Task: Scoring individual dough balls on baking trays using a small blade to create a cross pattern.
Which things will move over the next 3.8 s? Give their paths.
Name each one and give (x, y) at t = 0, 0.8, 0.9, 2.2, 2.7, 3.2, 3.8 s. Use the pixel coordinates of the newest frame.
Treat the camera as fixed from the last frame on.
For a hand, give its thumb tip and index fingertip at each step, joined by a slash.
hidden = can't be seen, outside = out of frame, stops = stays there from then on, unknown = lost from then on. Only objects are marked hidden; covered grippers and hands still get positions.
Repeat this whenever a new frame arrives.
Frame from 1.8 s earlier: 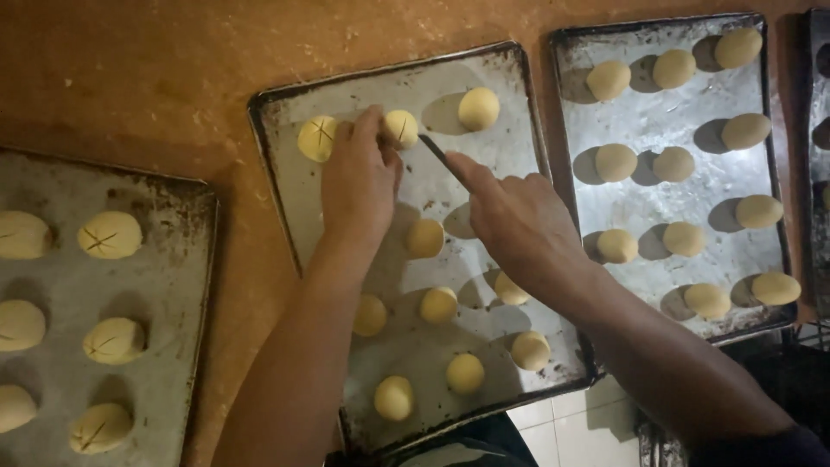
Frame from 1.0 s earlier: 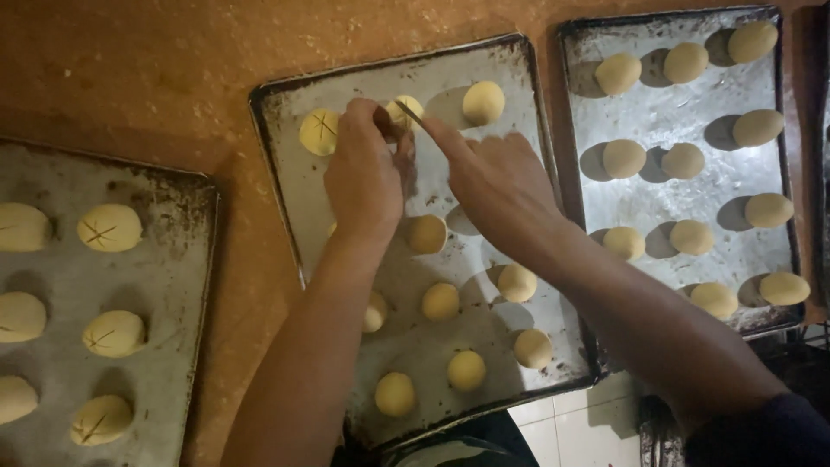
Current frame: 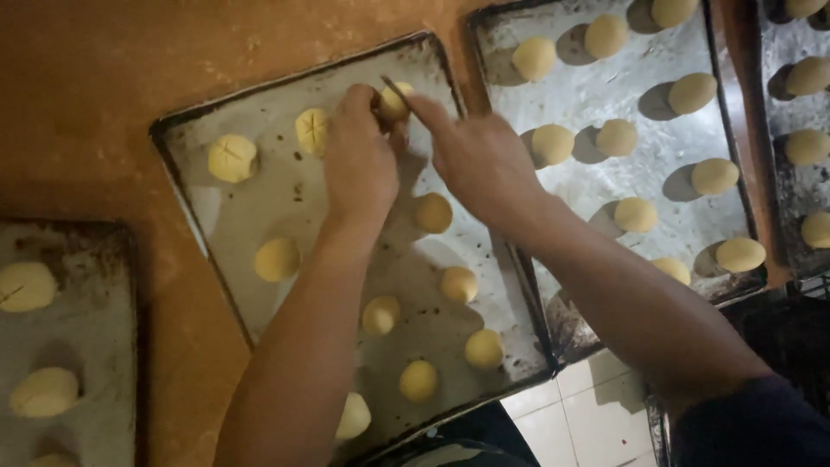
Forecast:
small dark knife: (398, 93) (458, 127) (451, 108) (250, 263) (257, 255) (271, 258) (352, 259)
yellow dough ball: (276, 259) (276, 259) (276, 259) (257, 263) (268, 245) (273, 238) (275, 240)
left hand: (391, 124)/(380, 105) (401, 120)/(391, 76) (410, 114)/(386, 81) (247, 292)/(242, 287) (246, 261)/(257, 262) (285, 257)/(247, 246) (344, 271)/(312, 254)
right hand: (462, 146)/(419, 104) (500, 160)/(473, 130) (489, 144)/(469, 103) (332, 317)/(276, 279) (332, 290)/(280, 263) (336, 283)/(285, 259) (415, 296)/(374, 268)

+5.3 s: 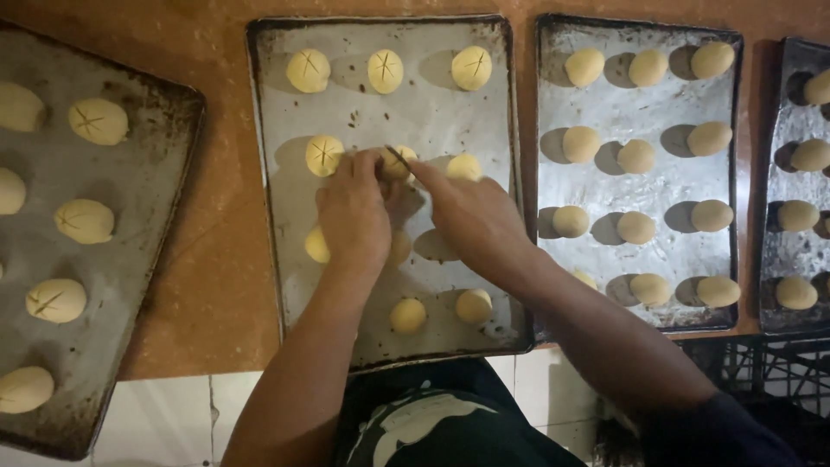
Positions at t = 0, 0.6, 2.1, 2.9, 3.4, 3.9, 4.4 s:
small dark knife: (401, 160) (479, 178) (506, 182) (312, 245) (330, 251) (345, 258) (356, 254)
yellow dough ball: (318, 244) (318, 244) (318, 244) (321, 242) (318, 237) (324, 234) (329, 229)
left hand: (386, 183)/(378, 161) (464, 200)/(445, 175) (469, 180)/(455, 157) (330, 267)/(299, 248) (334, 258)/(303, 239) (324, 252)/(304, 229) (331, 235)/(306, 226)
right hand: (445, 204)/(413, 168) (516, 221)/(491, 178) (539, 223)/(514, 184) (366, 281)/(324, 250) (382, 293)/(342, 254) (396, 300)/(357, 263) (412, 291)/(366, 250)

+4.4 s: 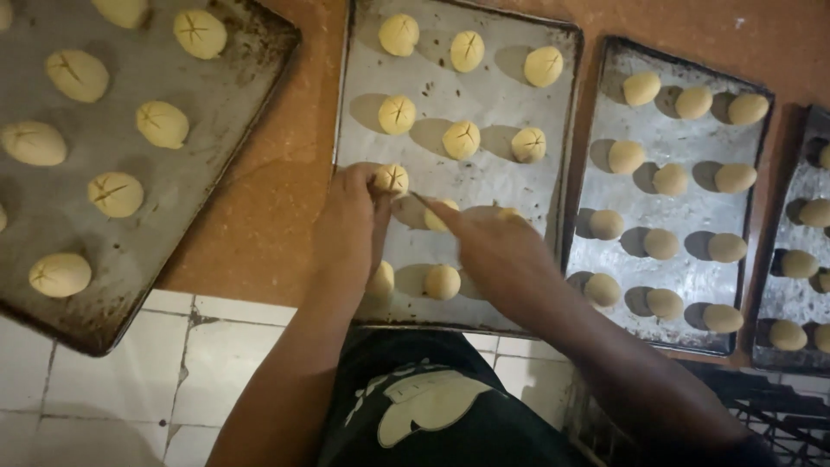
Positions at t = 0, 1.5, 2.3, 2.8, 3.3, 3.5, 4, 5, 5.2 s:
small dark knife: (423, 201) (496, 225) (544, 234) (555, 249) (549, 228) (562, 231) (568, 237) (392, 301) (405, 306)
yellow dough ball: (441, 214) (457, 203) stops
left hand: (391, 187)/(370, 172) (455, 221)/(447, 199) (507, 246)/(492, 215) (508, 229)/(509, 199) (519, 227)/(512, 201) (524, 226)/(516, 197) (519, 228)/(508, 200) (377, 294)/(363, 273) (377, 292)/(368, 266)
right hand: (468, 246)/(433, 200) (524, 265)/(501, 231) (573, 293)/(550, 241) (579, 302)/(559, 253) (583, 283)/(553, 237) (595, 282)/(573, 234) (601, 291)/(573, 244) (420, 353)/(399, 303) (436, 355)/(412, 317)

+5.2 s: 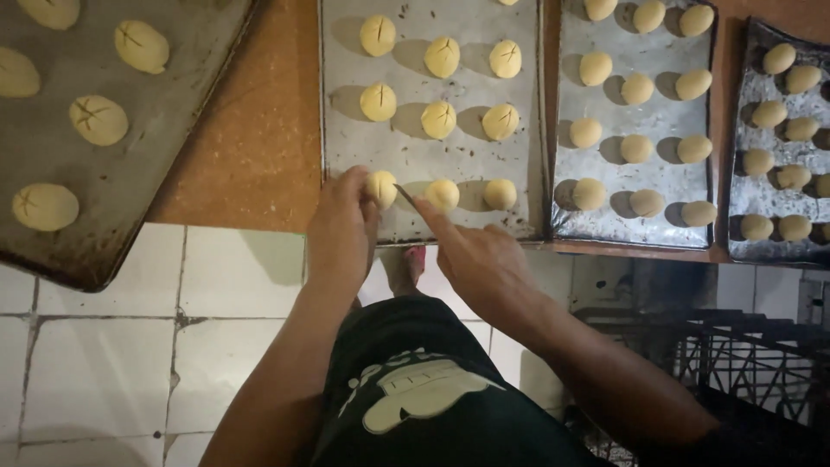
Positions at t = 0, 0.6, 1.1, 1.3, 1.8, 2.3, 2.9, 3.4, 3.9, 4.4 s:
small dark knife: (407, 197) (412, 197) (415, 201) (467, 193) (457, 187) (459, 181) (459, 175) (537, 201) (550, 210) (544, 215)
yellow dough ball: (441, 195) (441, 195) (441, 195) (441, 195) (445, 190) (447, 185) stops
left hand: (376, 205)/(364, 180) (372, 198)/(365, 172) (381, 200)/(360, 182) (413, 208)/(398, 180) (449, 207)/(431, 182) (453, 205)/(432, 180) (452, 201)/(434, 179) (504, 216)/(482, 190) (502, 209)/(495, 179) (502, 201)/(497, 176)
right hand: (443, 244)/(415, 205) (456, 238)/(425, 199) (462, 245)/(427, 208) (492, 236)/(470, 197) (487, 233)/(465, 196) (487, 229)/(470, 190) (492, 218)/(468, 179) (561, 249)/(547, 206) (571, 253)/(556, 215) (565, 244)/(545, 206)

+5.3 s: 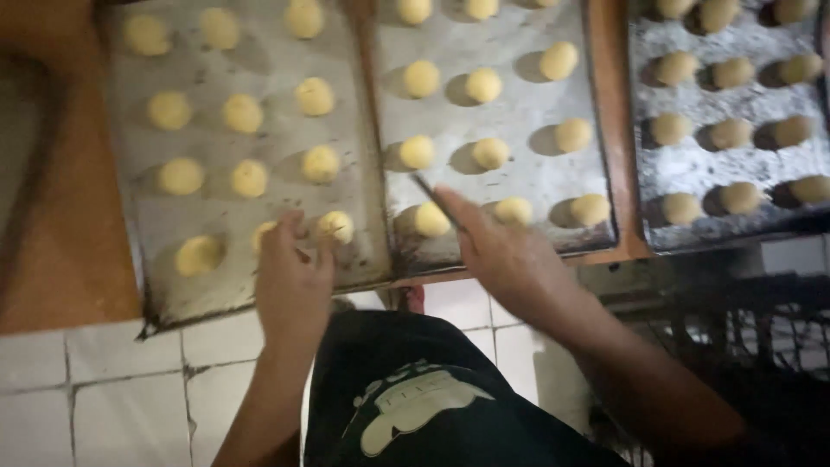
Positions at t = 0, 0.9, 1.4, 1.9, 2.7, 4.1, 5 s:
small dark knife: (433, 197) outside outside outside outside outside outside
yellow dough ball: hidden (479, 2) (479, 2) (479, 2) (479, 2) (488, 9) (499, 11)
left hand: (331, 239)/(307, 212) (407, 15)/outside (409, 23)/outside (404, 13)/outside (469, 21)/outside (485, 23)/(473, 7) (510, 10)/outside
right hand: (465, 243)/(445, 197) (436, 16)/outside (475, 27)/outside (485, 34)/outside (534, 27)/outside (533, 26)/outside (608, 18)/outside

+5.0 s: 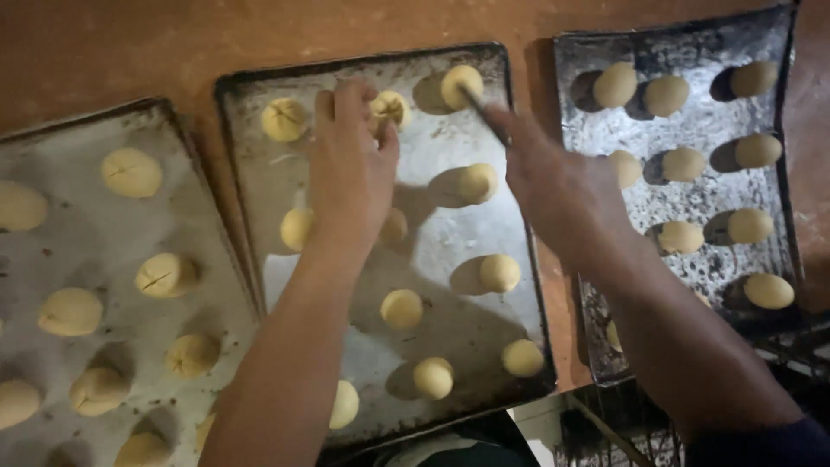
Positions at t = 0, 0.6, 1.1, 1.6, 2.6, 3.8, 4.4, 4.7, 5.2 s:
small dark knife: (482, 114) (470, 75) (482, 77) (498, 87) (284, 218) (292, 211) (386, 229) (367, 210) (400, 221)
yellow dough ball: (388, 112) (373, 102) stops
yellow dough ball: (462, 87) (449, 76) (456, 79) stops
yellow dough ball: (297, 230) (297, 230) (297, 230) (297, 230) (281, 212) (290, 193) stops
yellow dough ball: (393, 227) (393, 227) (393, 227) (393, 227) (393, 227) (393, 227) (393, 227) (367, 208) (373, 204)
left hand: (396, 123)/(380, 101) (438, 98)/(439, 85) (455, 105)/(442, 80) (448, 97)/(444, 66) (267, 235)/(256, 213) (294, 214)/(259, 196) (356, 242)/(327, 211) (368, 229)/(348, 209) (380, 219)/(355, 201)
right hand: (513, 154)/(493, 108) (510, 120)/(481, 81) (516, 118)/(493, 76) (535, 122)/(510, 80) (356, 255)/(303, 212) (349, 251)/(299, 205) (423, 269)/(398, 226) (428, 259)/(386, 216) (447, 268)/(403, 214)

